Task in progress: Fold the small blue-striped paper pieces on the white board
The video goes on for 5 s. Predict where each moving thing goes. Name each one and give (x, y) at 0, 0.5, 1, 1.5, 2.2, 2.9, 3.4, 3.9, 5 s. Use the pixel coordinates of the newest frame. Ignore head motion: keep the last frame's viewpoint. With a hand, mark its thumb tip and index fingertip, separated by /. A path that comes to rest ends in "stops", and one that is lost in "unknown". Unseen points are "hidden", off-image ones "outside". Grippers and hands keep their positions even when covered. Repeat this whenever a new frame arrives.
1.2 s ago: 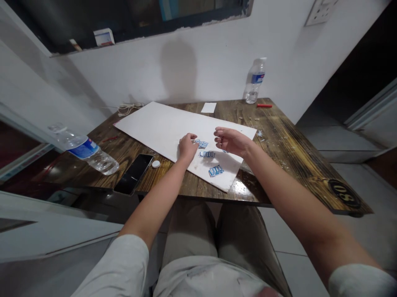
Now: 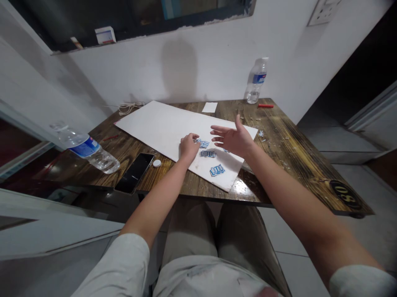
left hand: (198, 143)/(198, 138) (192, 142)/(199, 136) (193, 142)/(195, 136) (196, 142)/(194, 136) (208, 144)/(207, 138) (206, 142)/(209, 142) (207, 143)/(209, 141) (208, 146)/(208, 143) (208, 147)/(208, 144)
right hand: (229, 117)/(210, 130) (219, 139)/(211, 140) (214, 145)/(207, 142) (216, 144)/(210, 142) (230, 132)/(224, 131) (243, 134)/(239, 137) (245, 135)/(239, 137) (238, 136)/(238, 135) (233, 143)/(234, 140)

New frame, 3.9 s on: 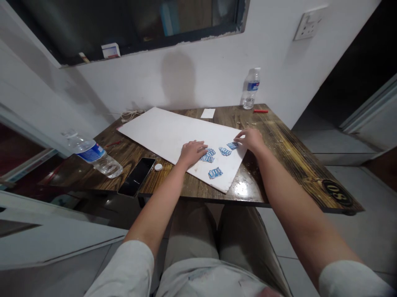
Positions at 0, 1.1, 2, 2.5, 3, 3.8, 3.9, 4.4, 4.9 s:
blue-striped paper piece: (233, 145) (232, 145) (213, 144) (210, 147) (210, 149) (209, 151) (210, 151) (209, 148) (208, 148)
right hand: (235, 140)/(236, 139) (231, 147)/(232, 143) (214, 145)/(217, 146) (213, 150)/(213, 149) (213, 153)/(212, 149) (214, 154)/(215, 152) (213, 155)/(215, 153) (211, 151)/(215, 151) (209, 151)/(212, 151)

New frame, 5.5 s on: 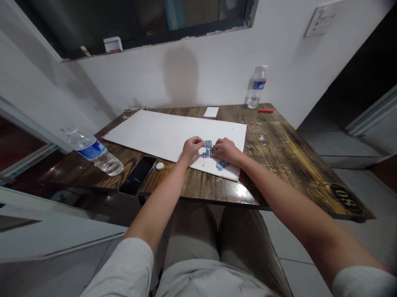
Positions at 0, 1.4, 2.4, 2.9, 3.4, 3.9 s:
right hand: (212, 156)/(210, 151) (214, 148)/(213, 146) (216, 149)/(215, 144) (217, 151)/(217, 148) (222, 152)/(220, 152) (220, 145)/(220, 144)

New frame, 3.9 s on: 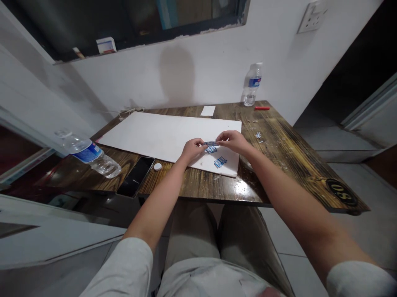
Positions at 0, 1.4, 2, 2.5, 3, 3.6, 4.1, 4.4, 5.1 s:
right hand: (217, 144)/(217, 143) (212, 152)/(212, 145) (212, 152)/(211, 149) (215, 150)/(215, 147) (214, 151)/(214, 148) (213, 152)/(212, 148) (215, 151)/(212, 150) (224, 135)/(223, 133) (219, 145)/(217, 141)

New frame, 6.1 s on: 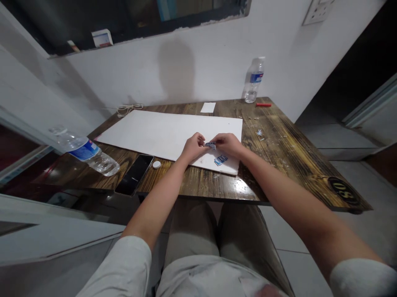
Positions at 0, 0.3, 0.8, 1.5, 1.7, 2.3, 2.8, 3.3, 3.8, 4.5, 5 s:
left hand: (210, 148)/(206, 141) (210, 147)/(205, 146) (210, 149)/(208, 142) (209, 146)/(207, 144) (210, 145)/(207, 145) (205, 140)/(206, 139) (208, 146)/(208, 139) (208, 147)/(209, 142) (207, 146)/(206, 144) (203, 141)/(203, 141) (203, 141)/(202, 141)
right hand: (215, 146)/(209, 144) (213, 144)/(207, 136) (214, 146)/(208, 139) (214, 146)/(210, 144) (212, 147)/(208, 145) (216, 142)/(214, 141) (214, 145)/(213, 142) (214, 147)/(212, 143) (214, 144)/(213, 142) (218, 144)/(218, 144) (220, 143)/(222, 146)

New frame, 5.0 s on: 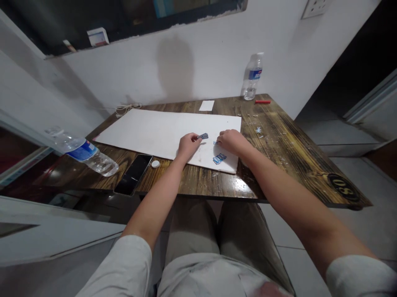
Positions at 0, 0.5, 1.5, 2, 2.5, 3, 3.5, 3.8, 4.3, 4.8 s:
blue-striped paper piece: (220, 158) (220, 158) (220, 158) (220, 158) (220, 158) (216, 157) (217, 157) (217, 158) (218, 155) (212, 136)
blue-striped paper piece: (216, 143) (217, 138) (211, 135) hidden hidden hidden hidden hidden hidden hidden
right hand: (219, 142)/(221, 144) (221, 138)/(216, 135) (210, 138)/(209, 141) (209, 139)/(207, 140) (216, 161)/(211, 154) (219, 160)/(214, 156) (220, 160)/(217, 155) (220, 159)/(218, 156) (220, 159)/(218, 156) (216, 137)/(214, 136)

